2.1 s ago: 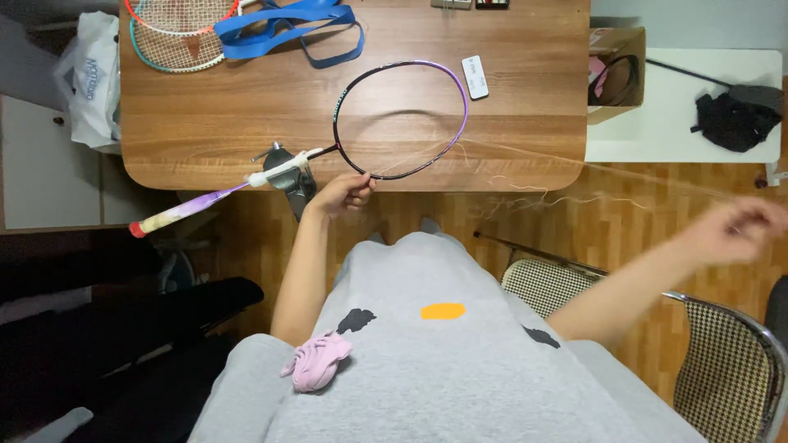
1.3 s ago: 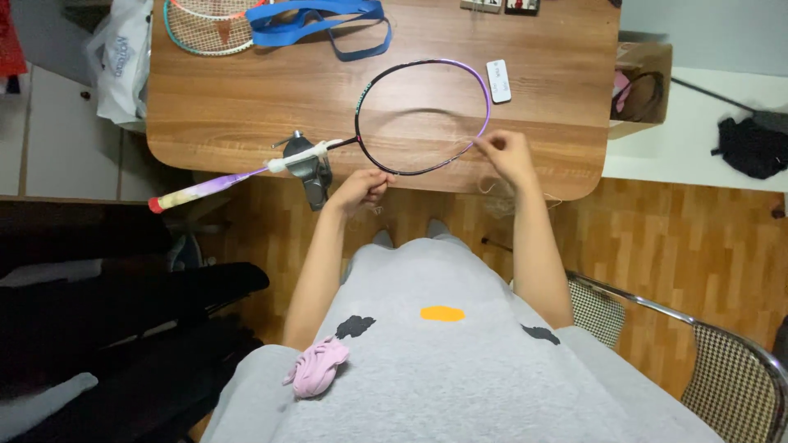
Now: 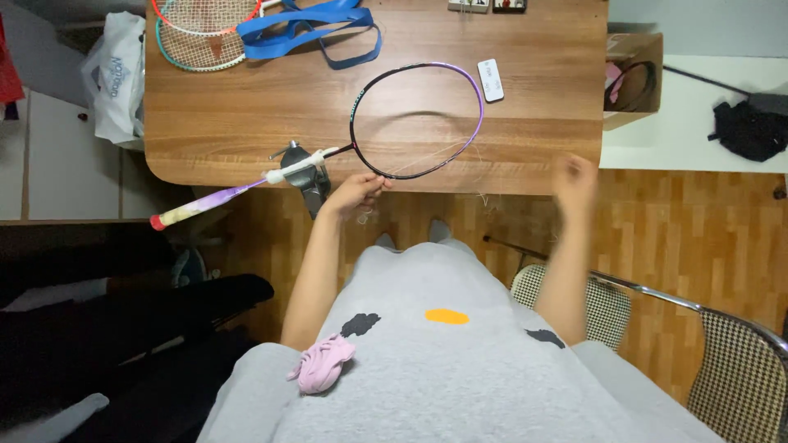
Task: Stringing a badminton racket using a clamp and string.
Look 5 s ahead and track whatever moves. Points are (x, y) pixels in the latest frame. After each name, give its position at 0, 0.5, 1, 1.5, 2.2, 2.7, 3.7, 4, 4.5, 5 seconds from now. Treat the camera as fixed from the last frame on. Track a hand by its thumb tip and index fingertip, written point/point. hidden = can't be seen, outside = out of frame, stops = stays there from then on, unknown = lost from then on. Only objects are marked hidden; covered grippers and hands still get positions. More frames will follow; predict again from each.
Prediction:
thin cream racket string: (468, 143) (467, 142) (513, 158) (452, 148) (451, 147) (504, 150) (458, 145) (466, 143) (466, 145) (482, 140)
left hand: (382, 180)/(388, 188) (382, 182)/(389, 190) (381, 181)/(387, 190) (380, 183)/(390, 187) (381, 180)/(388, 191) (377, 182)/(385, 193) (374, 188)/(380, 200) (379, 196)/(377, 207) (324, 268)/(320, 261) (392, 190)/(399, 197)
right hand: (563, 166)/(570, 165) (558, 139)/(558, 133) (757, 290)/(754, 270) (489, 138)/(490, 130) (514, 133)/(514, 137) outside/(782, 265) (579, 136)/(580, 136) (630, 153)/(619, 159) (627, 155)/(616, 162) (643, 177)/(650, 180)

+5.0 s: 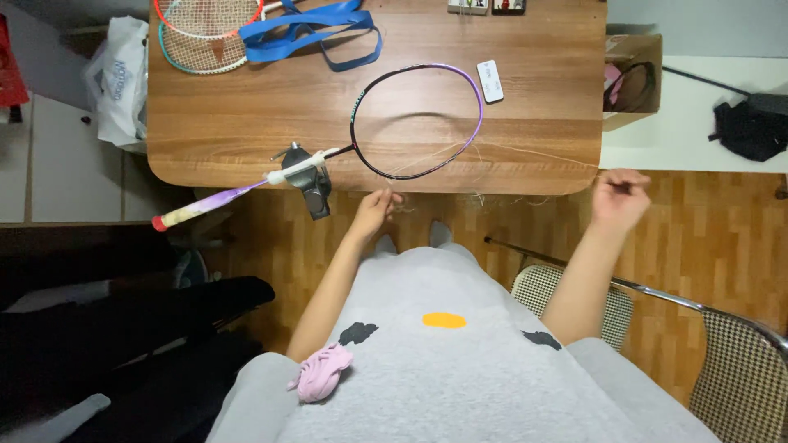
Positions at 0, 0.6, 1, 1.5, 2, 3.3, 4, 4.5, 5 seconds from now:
thin cream racket string: (480, 143) (465, 148) (442, 152) (438, 148) (440, 147) (459, 148) (441, 162) (453, 152) (467, 152)
left hand: (391, 192)/(398, 200) (338, 229)/(336, 227) (383, 178)/(376, 169) (378, 172)/(367, 163) (382, 182)/(373, 180) (394, 189)/(384, 177) (376, 182)/(384, 192) stops
right hand: (641, 179)/(649, 182) (648, 217)/(645, 218) (483, 139)/(482, 139) (479, 140)/(478, 143) (523, 138)/(521, 143) (570, 132)/(565, 137) (487, 148)/(486, 142) (556, 125)/(550, 129) (724, 204)/(719, 204)

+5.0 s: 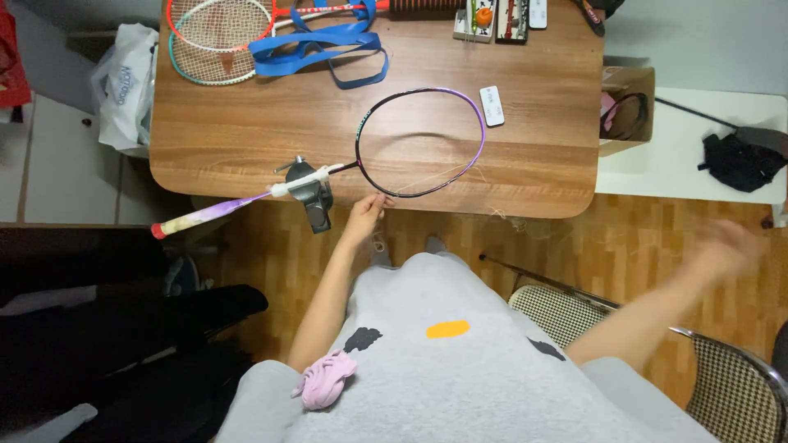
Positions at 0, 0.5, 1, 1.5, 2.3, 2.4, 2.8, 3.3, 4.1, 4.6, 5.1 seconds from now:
thin cream racket string: (474, 169) (452, 171) (447, 169) (447, 166) (464, 159) (461, 165) (465, 163) (478, 161) (478, 155) (502, 169) (521, 217)
left hand: (384, 195)/(393, 203) (383, 198)/(391, 200) (385, 199)/(391, 202) (376, 199)/(382, 206) (386, 195)/(389, 202) (388, 196)/(392, 204) (392, 196)/(396, 202) (384, 194)/(388, 197) (373, 221)/(377, 224) (368, 226)/(374, 215) (482, 183)/(495, 179)
right hand: (722, 231)/(718, 230) (490, 161)/(487, 164) (485, 149)/(481, 156) (501, 146)/(501, 150) (643, 179)/(646, 175) (544, 160)/(547, 151) (540, 160)/(526, 158) (703, 254)/(696, 242) (555, 151)/(549, 154) (718, 228)/(726, 226) (770, 373)/(769, 365)

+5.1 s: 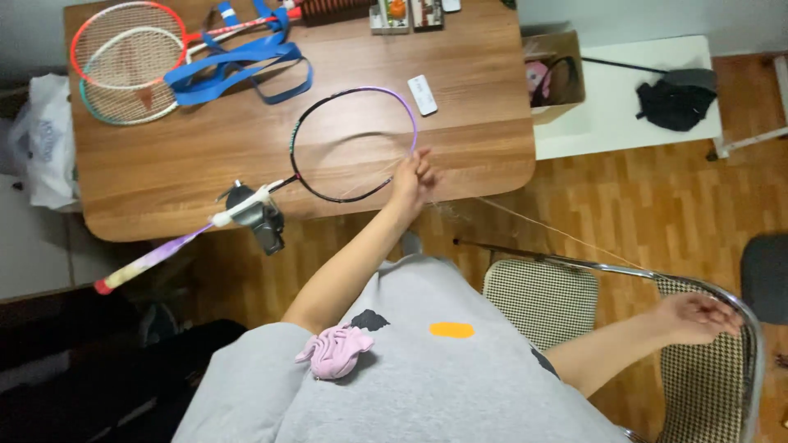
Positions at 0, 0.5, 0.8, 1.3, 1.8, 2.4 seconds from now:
thin cream racket string: (480, 199) (462, 177) (506, 174) (429, 176) (427, 177) (501, 212)
left hand: (434, 171)/(446, 166) (478, 268)/(484, 267) (458, 181)/(471, 183) (452, 217)/(455, 216) (468, 224)/(469, 217) (451, 199)/(457, 201)
right hand: (736, 314)/(734, 306) (525, 171)/(511, 178) (640, 198)/(637, 218) (473, 196)/(458, 203) (485, 193)/(489, 185) (562, 211)/(557, 209)

